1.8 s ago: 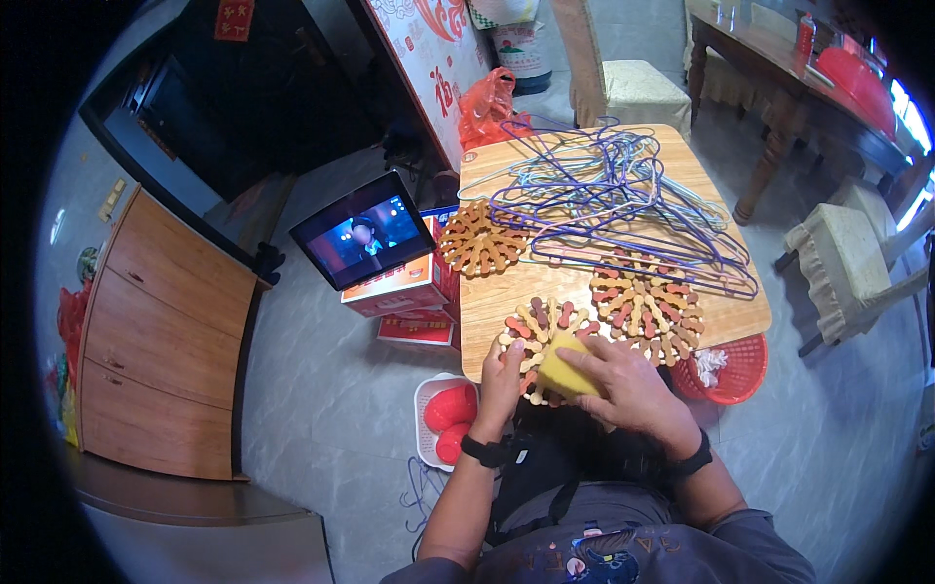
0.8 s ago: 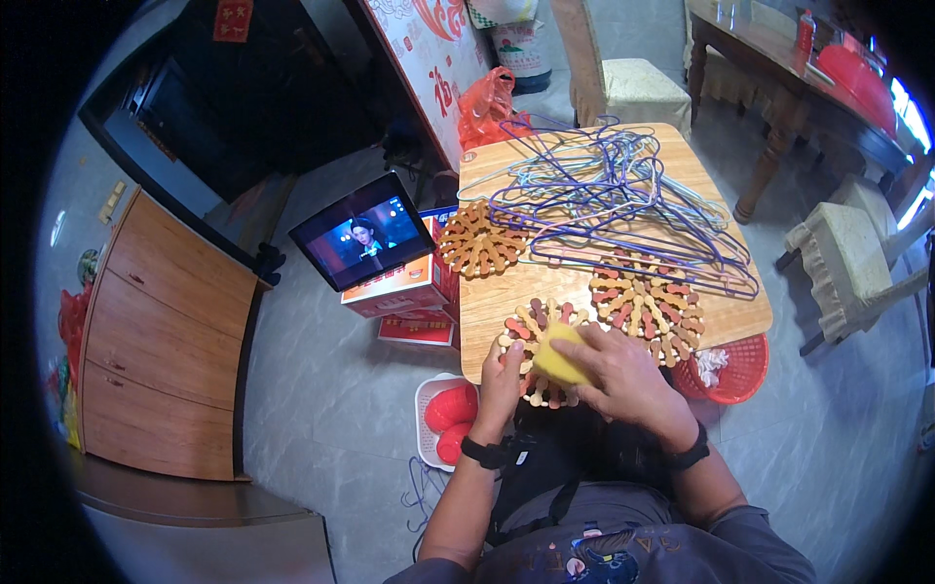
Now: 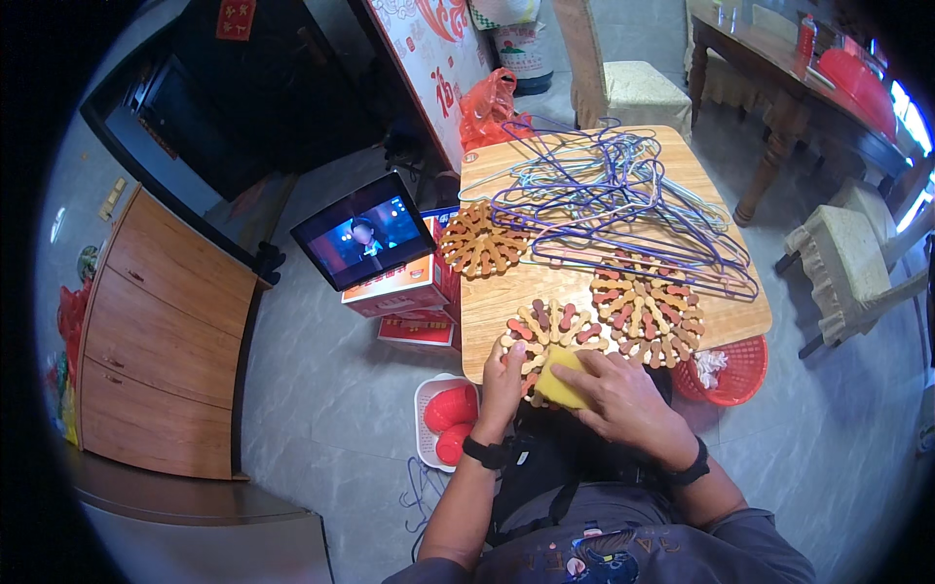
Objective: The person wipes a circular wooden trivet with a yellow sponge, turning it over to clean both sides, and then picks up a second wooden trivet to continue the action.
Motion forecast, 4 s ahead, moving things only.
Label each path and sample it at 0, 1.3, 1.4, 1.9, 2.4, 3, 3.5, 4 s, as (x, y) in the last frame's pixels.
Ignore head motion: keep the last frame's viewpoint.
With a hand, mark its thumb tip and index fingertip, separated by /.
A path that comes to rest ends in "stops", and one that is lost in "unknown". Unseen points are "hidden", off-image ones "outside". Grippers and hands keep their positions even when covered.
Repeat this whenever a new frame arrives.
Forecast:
yellow sponge: (564, 378) (562, 342) (557, 326) (562, 376) (555, 332) stops
right hand: (580, 411)/(557, 366) (573, 378)/(564, 328) (565, 362)/(560, 314) (577, 409)/(556, 365) (565, 363)/(561, 321) stops

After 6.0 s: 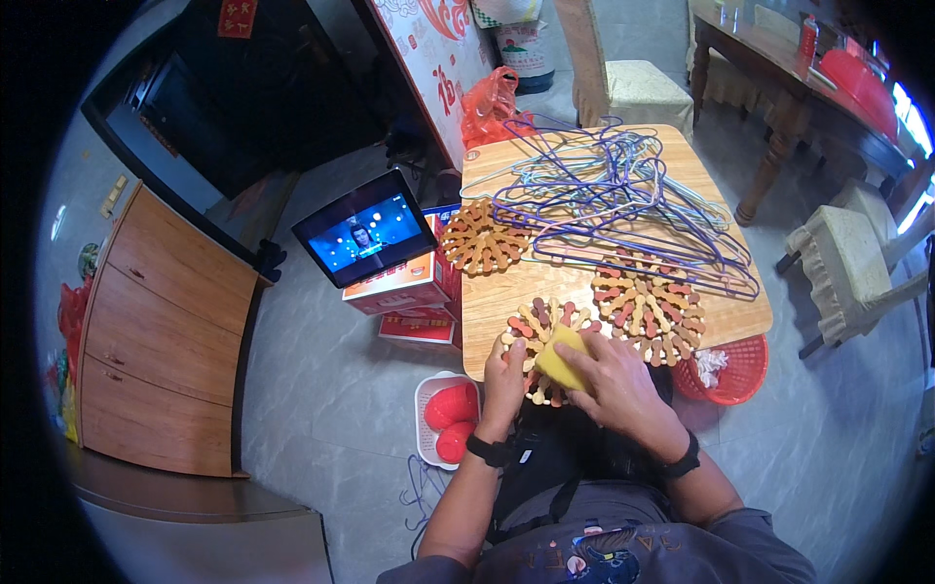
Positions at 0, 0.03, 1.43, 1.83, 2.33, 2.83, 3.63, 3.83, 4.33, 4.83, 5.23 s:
yellow sponge: (564, 359) (565, 362) (556, 325) (555, 325) (555, 325) (561, 350) (559, 331) (562, 339) (562, 339) (563, 339) (569, 359)
right hand: (574, 390)/(564, 346) (575, 395)/(565, 351) (565, 355)/(558, 310) (564, 355)/(562, 319) (563, 354)/(561, 319) (572, 383)/(561, 337) (569, 362)/(562, 316) (571, 372)/(563, 324) (571, 369)/(565, 326) (571, 371)/(564, 326) (582, 389)/(570, 342)

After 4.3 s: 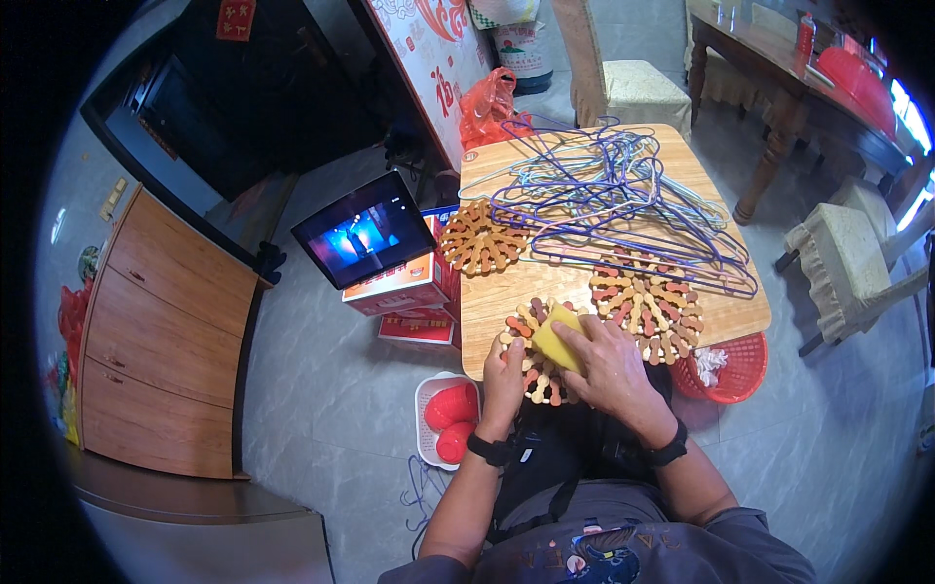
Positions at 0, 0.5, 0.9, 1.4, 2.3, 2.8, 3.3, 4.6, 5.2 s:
yellow sponge: (560, 339) (560, 339) (567, 359) (558, 344) (557, 345) (561, 329) (561, 365) (551, 321) (556, 359)
right hand: (569, 369)/(562, 326) (568, 371)/(561, 326) (580, 388)/(567, 342) (571, 375)/(557, 330) (569, 374)/(556, 329) (569, 361)/(560, 312) (576, 398)/(559, 352) (559, 351)/(553, 306) (572, 394)/(555, 347)

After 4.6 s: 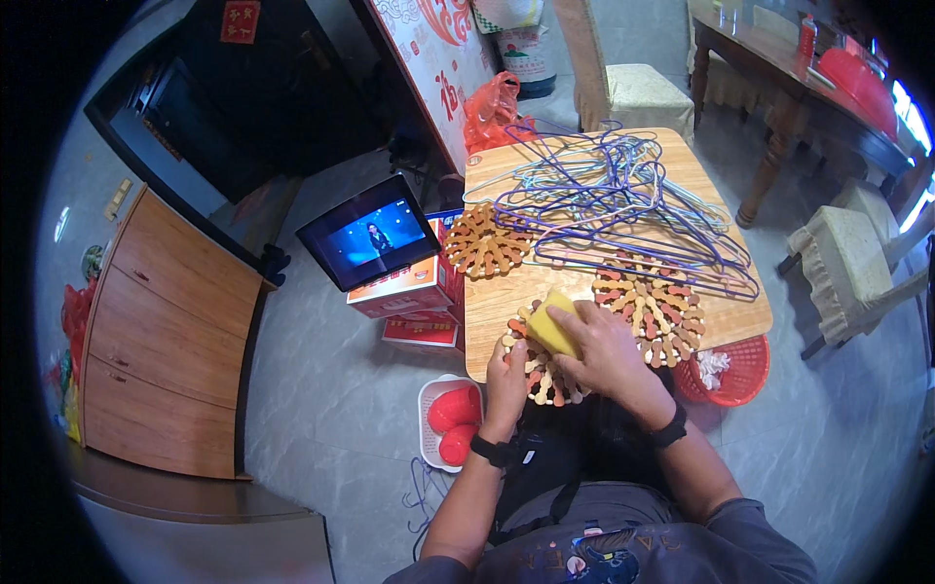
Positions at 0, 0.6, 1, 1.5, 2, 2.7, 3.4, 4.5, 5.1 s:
yellow sponge: (554, 324) (558, 361) (551, 334) (567, 361) (566, 349) (550, 336) (563, 316) (557, 332) (621, 293)
round red and tan wooden trivet: (554, 352) (553, 352) (553, 352) (553, 353) (553, 353) (553, 353) (553, 353) (555, 353) (486, 316)
left hand: (519, 340)/(526, 333) (520, 342)/(524, 335) (522, 343)/(526, 331) (521, 342)/(525, 333) (522, 343)/(526, 334) (519, 340)/(524, 332) (521, 340)/(527, 333) (522, 341)/(528, 333) (459, 321)/(454, 300)
right hand: (562, 354)/(555, 309) (574, 396)/(557, 349) (560, 365)/(552, 319) (580, 392)/(564, 346) (579, 379)/(569, 337) (557, 367)/(551, 322) (569, 350)/(565, 301) (566, 365)/(557, 319) (625, 321)/(627, 278)

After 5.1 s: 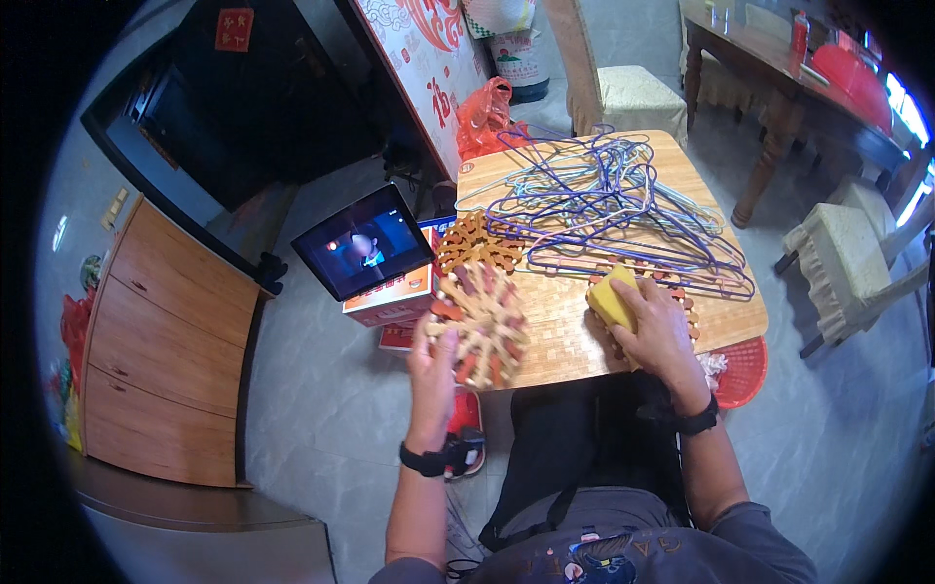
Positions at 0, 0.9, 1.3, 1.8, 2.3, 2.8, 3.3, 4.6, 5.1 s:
yellow sponge: (614, 298) (616, 301) (616, 301) (673, 305) (673, 321) (652, 326) (665, 359) (696, 323) (695, 330)
round red and tan wooden trivet: (478, 324) (478, 262) stops
round red and tan wooden trivet: (641, 308) (641, 308) (641, 308) (638, 310) (628, 314) (594, 322) (590, 325) (549, 334) (547, 339)
left hand: (452, 329)/(447, 308) (499, 267)/(506, 247) (515, 283)/(514, 251) (635, 387)/(643, 338) (619, 369)/(632, 335) (587, 379)/(584, 353) (586, 374)/(582, 355) (511, 363)/(517, 352) (513, 352)/(482, 325)
right hand: (618, 326)/(620, 283) (620, 324)/(622, 282) (620, 324)/(622, 280) (676, 315)/(694, 262) (675, 333)/(692, 279) (652, 335)/(662, 287) (669, 363)/(669, 316) (702, 319)/(699, 285) (701, 330)/(699, 286)

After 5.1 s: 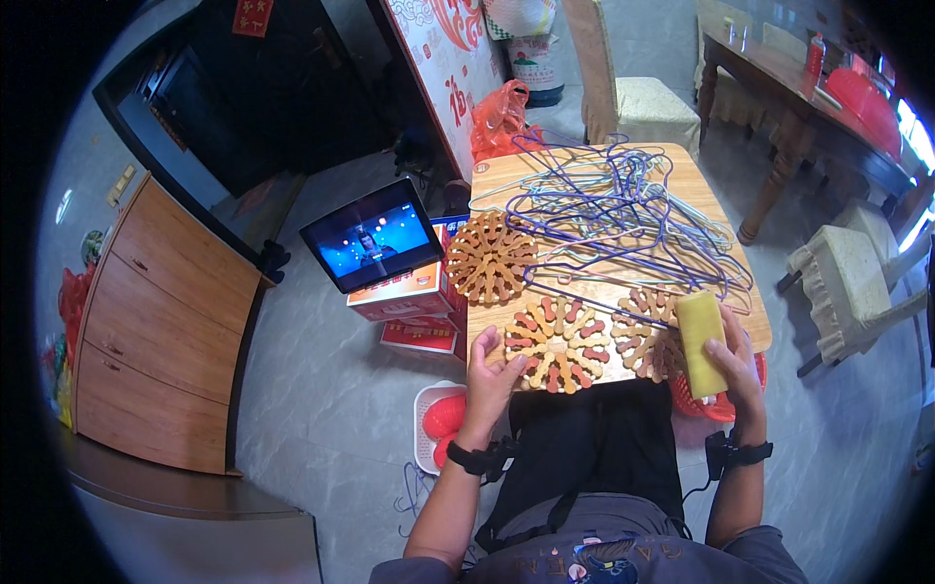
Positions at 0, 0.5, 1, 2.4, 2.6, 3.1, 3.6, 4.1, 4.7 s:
yellow sponge: (701, 343) (616, 357) (565, 322) (542, 347) (541, 382) (555, 350) (555, 340) (550, 393) (591, 370)
left hand: (519, 355)/(489, 326) (524, 367)/(504, 334) (518, 353)/(511, 329) (512, 349)/(508, 328) (511, 349)/(507, 327) (511, 348)/(507, 328) (509, 349)/(506, 328) (510, 350)/(504, 330) (576, 417)/(570, 368)
right hand: (708, 343)/(707, 300) (615, 379)/(622, 322) (566, 352)/(567, 303) (554, 379)/(541, 337) (558, 410)/(536, 375) (567, 381)/(555, 337) (563, 374)/(556, 326) (563, 424)/(545, 382) (590, 397)/(602, 334)

